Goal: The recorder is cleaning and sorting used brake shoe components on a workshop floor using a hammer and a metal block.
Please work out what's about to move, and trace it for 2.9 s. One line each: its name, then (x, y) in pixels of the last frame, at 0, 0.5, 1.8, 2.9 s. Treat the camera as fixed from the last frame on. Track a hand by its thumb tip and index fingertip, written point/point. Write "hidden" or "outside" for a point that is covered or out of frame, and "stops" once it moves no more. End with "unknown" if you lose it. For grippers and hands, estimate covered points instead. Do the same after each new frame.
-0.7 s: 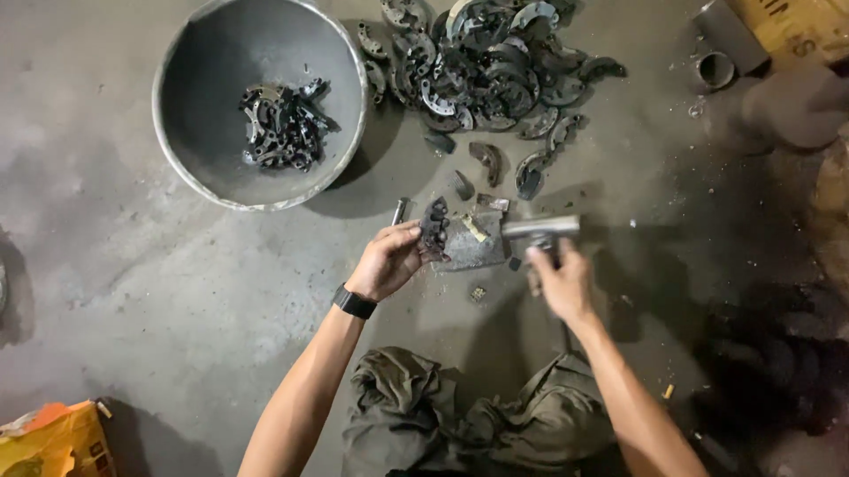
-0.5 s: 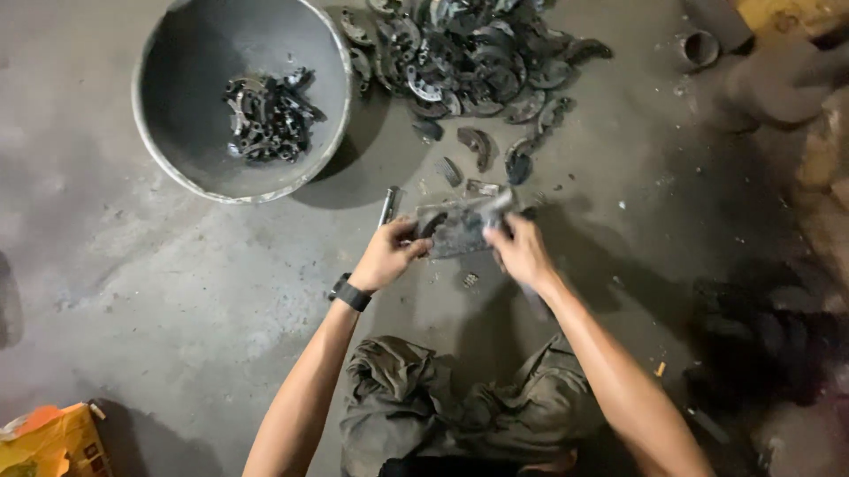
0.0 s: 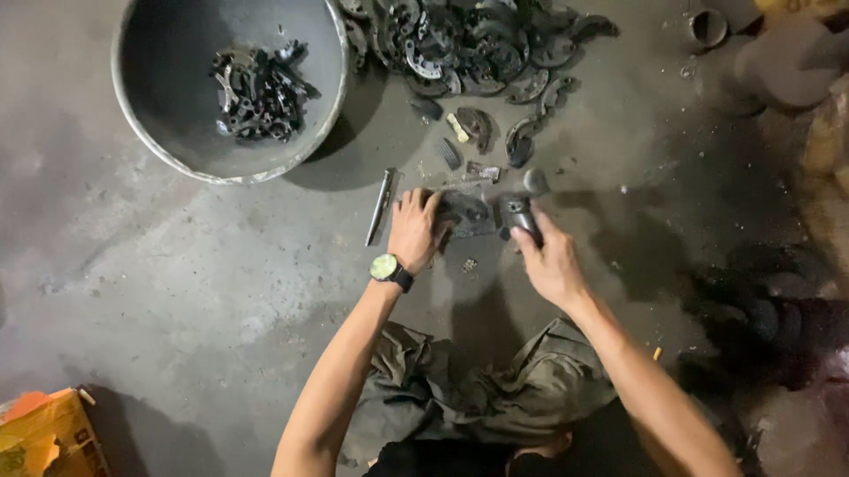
metal hammer: (523, 216) (498, 198) (549, 201) (594, 175)
dark curved brake shoe: (459, 208) (452, 211) (458, 217) (434, 219)
left hand: (445, 220)/(443, 195) (447, 220)/(445, 203) (446, 224)/(436, 217) (427, 224)/(410, 216)
right hand: (520, 230)/(524, 200) (489, 210)/(494, 198) (512, 223)/(515, 223) (580, 206)/(601, 195)

